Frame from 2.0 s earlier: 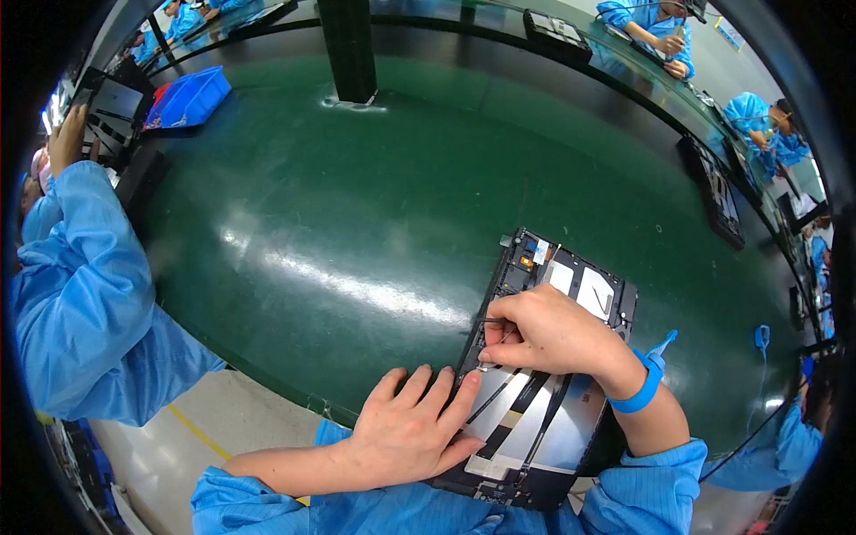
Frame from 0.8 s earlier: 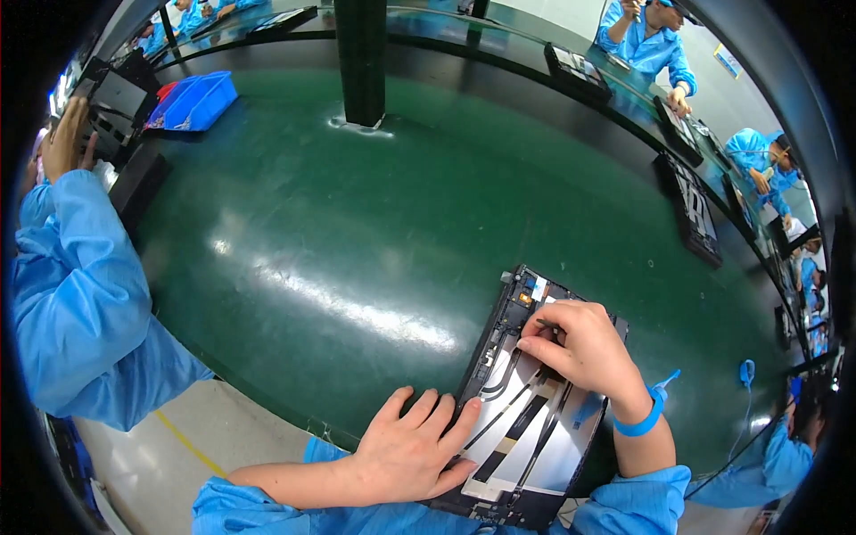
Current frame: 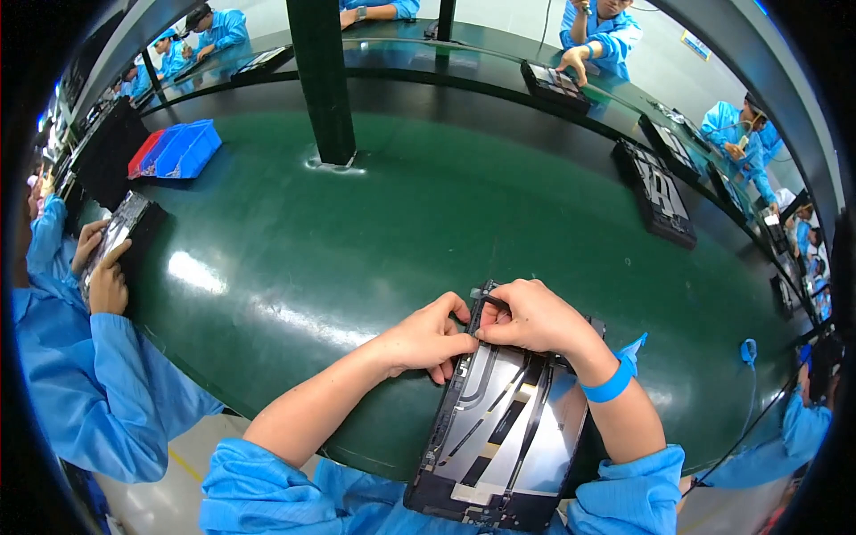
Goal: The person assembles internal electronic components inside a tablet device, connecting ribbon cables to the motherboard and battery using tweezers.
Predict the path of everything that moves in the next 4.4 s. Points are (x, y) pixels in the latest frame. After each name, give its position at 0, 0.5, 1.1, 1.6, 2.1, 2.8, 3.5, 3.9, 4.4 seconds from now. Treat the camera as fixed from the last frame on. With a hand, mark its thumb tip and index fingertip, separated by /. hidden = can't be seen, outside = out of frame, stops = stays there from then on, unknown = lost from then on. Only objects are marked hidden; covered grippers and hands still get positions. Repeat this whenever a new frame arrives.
open tablet assembly with silver battery: (508, 404) (534, 465) (511, 514) (530, 524) (602, 522) (619, 527) (651, 486) (670, 481) (678, 466)
black tweezers: (495, 301) (521, 344) (560, 410) (576, 420) (591, 391) (579, 357) (566, 353) (590, 348) (576, 355)
left hand: (479, 345)/(464, 323) (485, 355)/(472, 332) (512, 379)/(497, 354) (532, 396)/(514, 371) (535, 400)/(519, 375) unknown
right hand: (486, 334)/(491, 325) (523, 324)/(526, 312) (530, 425)/(533, 410) (539, 437)/(546, 426) (569, 395)/(570, 391) (559, 379)/(566, 368) (551, 372)/(569, 367) (576, 377)/(582, 363) (577, 392)/(581, 378)

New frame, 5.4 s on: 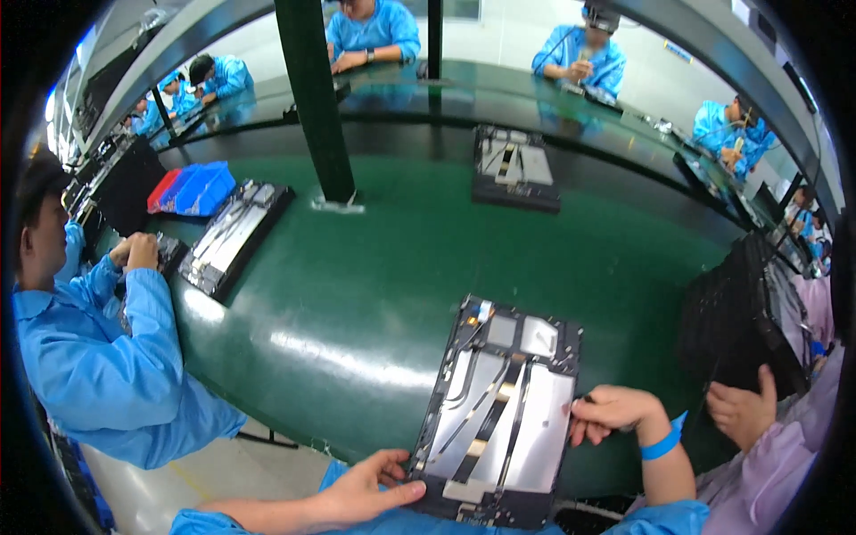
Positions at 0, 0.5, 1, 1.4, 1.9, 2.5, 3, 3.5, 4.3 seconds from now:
open tablet assembly with silver battery: (500, 408) (502, 293) (492, 140) (480, 136) (541, 119) stops
open tablet assembly with silver battery: (785, 308) (785, 308) (785, 308) (785, 308) (785, 308) (759, 319) (760, 313) (743, 270) (763, 264)
tall stack of black tablet assemblies: (740, 328) (740, 328) (740, 328) (740, 328) (740, 328) (719, 348) (719, 344) (708, 303) (705, 293)
left hand: (424, 489)/(404, 459) (409, 359)/(416, 328) (454, 153)/(457, 161) (444, 159)/(428, 140) (664, 313)/(649, 294) (677, 371)/(646, 364) (697, 393)/(657, 370) (683, 316)/(647, 307) (759, 293)/(731, 284)
right hand: (569, 407)/(570, 439) (562, 349)/(568, 347) (554, 354)/(561, 354) (558, 356)/(562, 354) (699, 318)/(696, 320) (782, 417)/(775, 408) (725, 434)/(735, 421) (734, 375)/(728, 371) (806, 299)/(793, 328)

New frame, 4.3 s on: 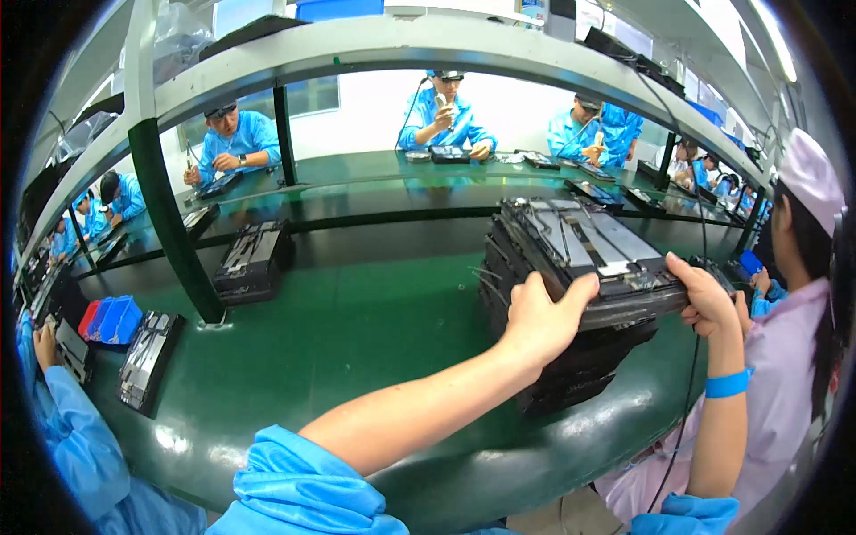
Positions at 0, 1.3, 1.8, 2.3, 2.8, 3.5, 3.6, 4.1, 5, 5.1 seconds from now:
open tablet assembly with silver battery: (586, 250) (349, 452) (349, 458) (306, 451) (320, 443) (328, 439) (333, 440) (329, 440) (332, 433) (333, 433)
black tweezers: hidden hidden hidden (335, 427) (333, 425) (355, 373) (356, 377) (356, 388) (354, 394) (355, 395)
left hand: (581, 281)/(556, 287) outside/(309, 519) outside/(316, 524) (301, 505)/(287, 483) (324, 483)/(315, 464) (328, 461)/(322, 442) (311, 421)/(308, 415) (317, 426)/(313, 418) stops
right hand: (670, 251)/(671, 286) (413, 381)/(425, 375) (419, 380)/(430, 375) (329, 443)/(327, 433) (330, 436)/(329, 425) (343, 387)/(345, 381) (346, 398)/(350, 388) (345, 401)/(353, 392) stops

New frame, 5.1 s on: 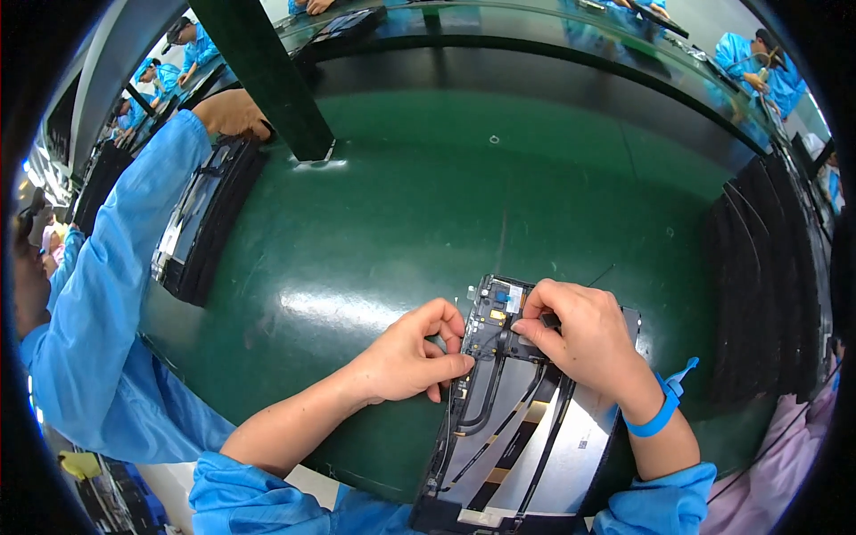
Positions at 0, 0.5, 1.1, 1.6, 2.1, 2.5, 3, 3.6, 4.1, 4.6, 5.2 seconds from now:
black tweezers: (548, 320) (556, 320) (551, 314) (528, 352) (517, 356) (516, 357) (516, 362) (524, 356) (622, 330) (613, 332) (605, 346)
left hand: (471, 365)/(461, 336) (476, 358)/(462, 337) (480, 360)/(467, 337) (478, 361)/(463, 330) (479, 345)/(505, 262) (484, 353)/(534, 266) (477, 353)/(537, 270) (496, 331)/(560, 287) (538, 397)/(504, 359) (549, 384)/(513, 361) (581, 411)/(576, 359)
right hand: (521, 327)/(540, 317) (520, 341)/(541, 330) (528, 333)/(547, 329) (528, 366)/(551, 365) (520, 371)/(542, 370) (519, 371)/(539, 369) (521, 374)/(538, 369) (525, 372)/(545, 366) (601, 330)/(612, 332) (594, 337)/(600, 329) (594, 354)/(607, 353)

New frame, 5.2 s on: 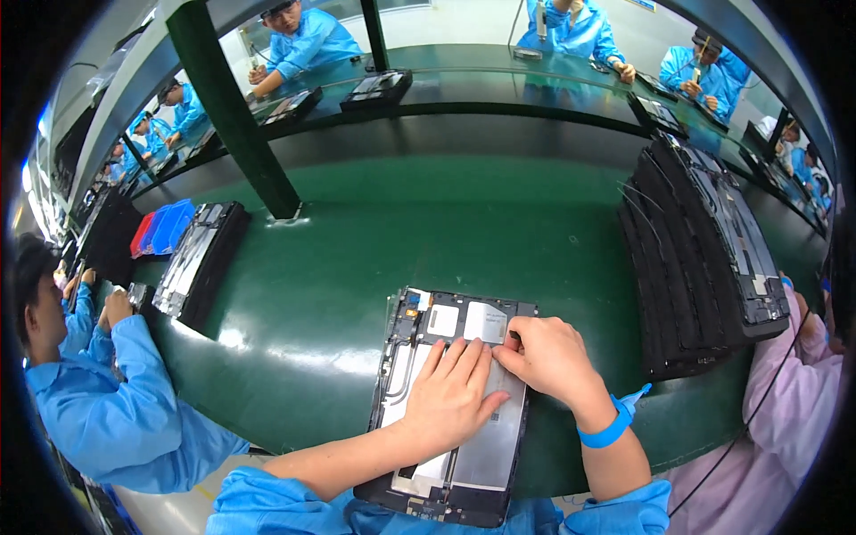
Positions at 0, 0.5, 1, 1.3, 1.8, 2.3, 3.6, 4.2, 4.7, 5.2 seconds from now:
black tweezers: (515, 340) (554, 346) (548, 345) (547, 345) (545, 345) (541, 344) (543, 339) (543, 337) (584, 347) (543, 318)
left hand: (501, 397)/(485, 350) (507, 418)/(503, 364) (506, 418)/(505, 369) unknown
right hand: (504, 347)/(519, 346) (525, 366)/(546, 368) (527, 367)/(548, 370) (523, 367)/(551, 366) (527, 367)/(545, 367) (526, 365)/(544, 366) (527, 350)/(538, 338) (529, 362)/(539, 346) (542, 361)/(549, 364) (516, 329)/(528, 326)

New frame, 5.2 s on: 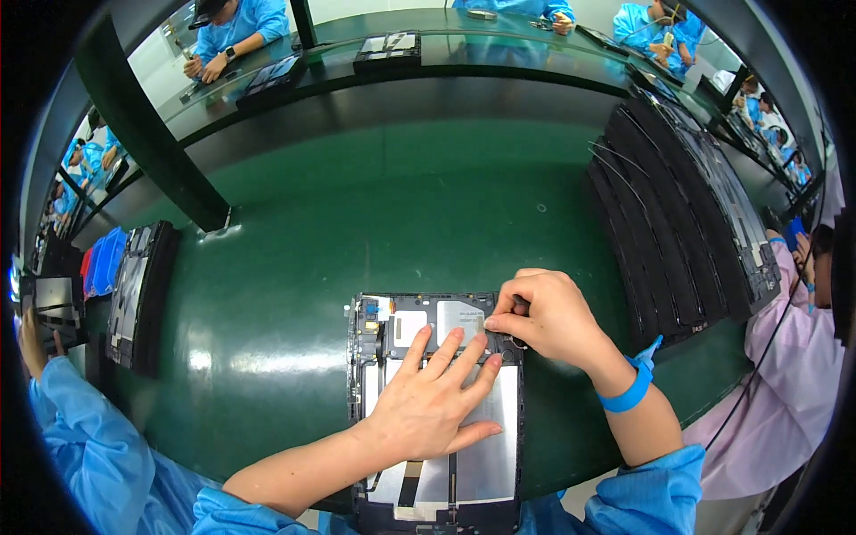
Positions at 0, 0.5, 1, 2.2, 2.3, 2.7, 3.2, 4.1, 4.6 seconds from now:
open tablet assembly with silver battery: (436, 409) (438, 411) (437, 397) (436, 398) (435, 401) (432, 404) (434, 405) (434, 416) (408, 431)
black tweezers: (520, 306) (542, 321) (566, 336) (513, 357) (545, 354) (551, 339) (556, 334) (567, 324) hidden
left hand: (497, 426)/(492, 361) (499, 420)/(490, 352) (502, 428)/(484, 353) (501, 430)/(487, 351) (500, 430)/(488, 348) (498, 430)/(483, 349) (499, 426)/(485, 346) (497, 426)/(483, 335) (346, 490)/(325, 463)
right hand: (491, 323)/(504, 317) (496, 266)/(507, 270) (542, 351)/(541, 338) (508, 366)/(519, 362) (513, 359)/(525, 355) (523, 338)/(537, 337) (489, 373)/(491, 365) (557, 310)/(550, 320) (418, 389)/(389, 389)

